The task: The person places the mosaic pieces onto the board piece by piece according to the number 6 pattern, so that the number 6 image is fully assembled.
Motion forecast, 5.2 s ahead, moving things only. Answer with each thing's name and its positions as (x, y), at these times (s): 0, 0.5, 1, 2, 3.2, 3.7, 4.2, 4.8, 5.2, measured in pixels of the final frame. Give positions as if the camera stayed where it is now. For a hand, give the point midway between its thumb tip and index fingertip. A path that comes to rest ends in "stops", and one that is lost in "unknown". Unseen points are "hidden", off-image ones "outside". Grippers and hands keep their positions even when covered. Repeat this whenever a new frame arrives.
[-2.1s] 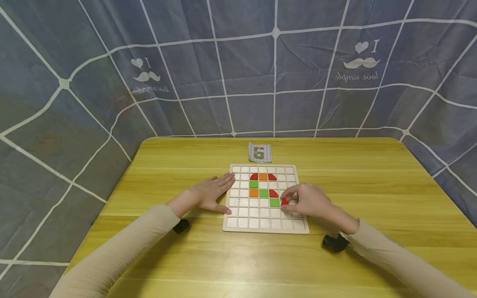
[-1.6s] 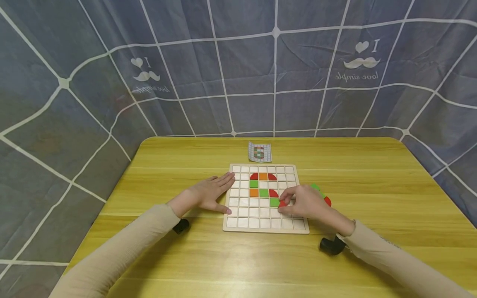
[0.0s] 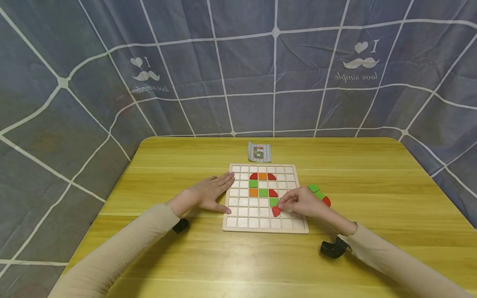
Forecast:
right hand: (277, 208) (275, 211) (276, 212) (297, 199) (318, 196) stops

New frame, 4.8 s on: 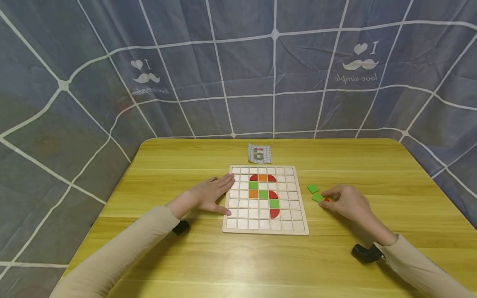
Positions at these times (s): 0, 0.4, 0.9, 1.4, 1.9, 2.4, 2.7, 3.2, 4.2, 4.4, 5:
green square mosaic tile: (317, 198) (317, 197) (316, 195) (304, 196) (287, 199) (272, 204) (268, 208) (265, 211) stops
right hand: (318, 200) (319, 199) (318, 198) (306, 199) (289, 202) (273, 207) (269, 210) (267, 213) stops

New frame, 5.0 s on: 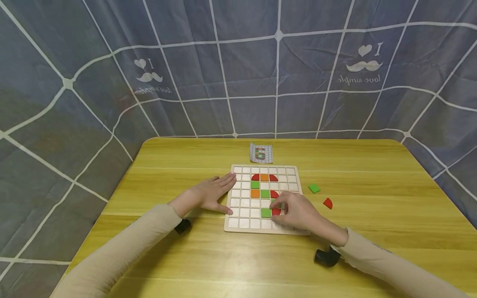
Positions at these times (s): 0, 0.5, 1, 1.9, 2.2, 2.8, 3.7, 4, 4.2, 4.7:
right hand: (269, 215) (280, 212) (299, 209) (326, 204) (326, 203) (330, 208) (323, 210) stops

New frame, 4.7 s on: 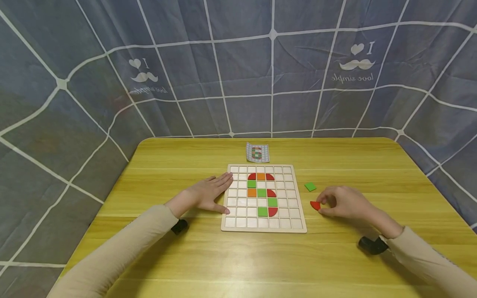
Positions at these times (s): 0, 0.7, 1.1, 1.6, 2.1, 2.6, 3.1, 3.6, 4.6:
red quarter-circle mosaic tile: (315, 205) (308, 203) (298, 202) (282, 202) (272, 206) (262, 206) (255, 210) stops
right hand: (317, 209) (308, 206) (299, 205) (283, 205) (272, 209) (263, 209) (255, 213) stops

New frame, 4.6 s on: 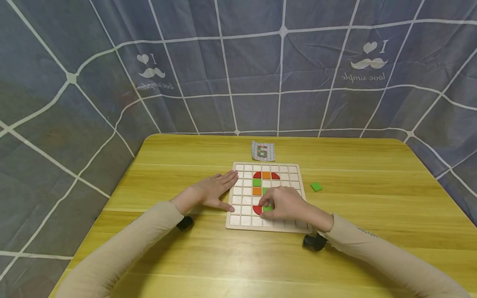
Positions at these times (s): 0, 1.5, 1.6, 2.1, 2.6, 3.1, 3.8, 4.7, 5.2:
green square mosaic tile: (316, 187) (316, 187) (316, 187) (316, 187) (317, 187) (317, 188) (316, 187) (304, 187) (288, 189)
right hand: (258, 213) (301, 196) (305, 195) (318, 190) (317, 187) (316, 188) (316, 188) (304, 188) (288, 192)

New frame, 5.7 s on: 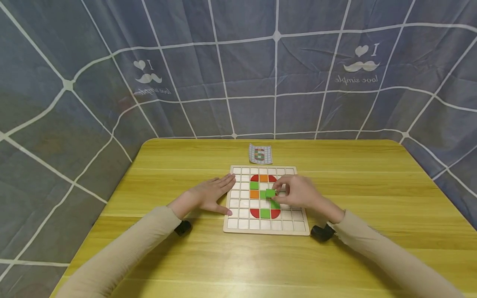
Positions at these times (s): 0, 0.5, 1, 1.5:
green square mosaic tile: (271, 194) (261, 200) (255, 201) (254, 203)
right hand: (271, 196) (260, 203) (255, 204) (254, 205)

